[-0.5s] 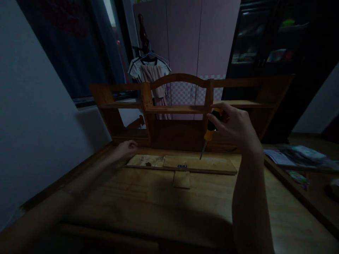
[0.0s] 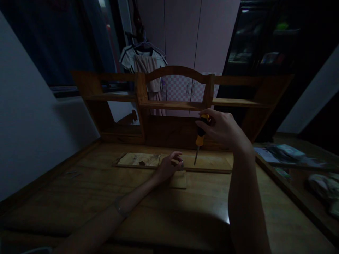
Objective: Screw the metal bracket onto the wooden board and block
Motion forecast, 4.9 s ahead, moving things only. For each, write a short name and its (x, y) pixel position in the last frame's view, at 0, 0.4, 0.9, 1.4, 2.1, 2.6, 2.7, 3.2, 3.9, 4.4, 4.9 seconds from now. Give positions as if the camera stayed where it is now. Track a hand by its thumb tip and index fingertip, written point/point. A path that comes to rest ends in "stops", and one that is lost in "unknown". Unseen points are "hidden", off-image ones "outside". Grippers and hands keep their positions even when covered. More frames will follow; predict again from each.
yellow and black screwdriver: (200, 139) (195, 139) (191, 138) (186, 140) (185, 140) (184, 141) (185, 141) (185, 142) (184, 142) stops
left hand: (182, 163)/(182, 155) (181, 163)/(182, 155) (182, 164)/(183, 162) stops
right hand: (200, 122)/(199, 116) (194, 123)/(194, 117) (191, 122)/(190, 115) (185, 125)/(183, 118) (184, 125)/(183, 119) (183, 127)/(182, 122) (184, 127)/(182, 122) (186, 128)/(182, 124) (180, 127)/(180, 123) (182, 129)/(178, 122) (178, 130)/(178, 125)

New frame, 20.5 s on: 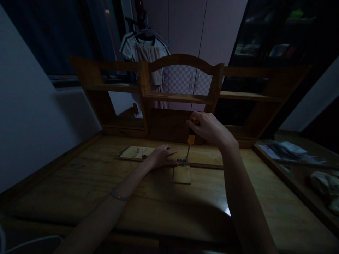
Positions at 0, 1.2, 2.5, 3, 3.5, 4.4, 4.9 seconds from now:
yellow and black screwdriver: (191, 139) (190, 138) (190, 137) (185, 135) (186, 137) (185, 138) (185, 140)
right hand: (190, 122)/(191, 122) (190, 125)/(187, 118) (187, 124)/(186, 116) (183, 120)/(187, 119) (183, 123)/(187, 121) (183, 127)/(184, 122) (185, 129)/(182, 122)

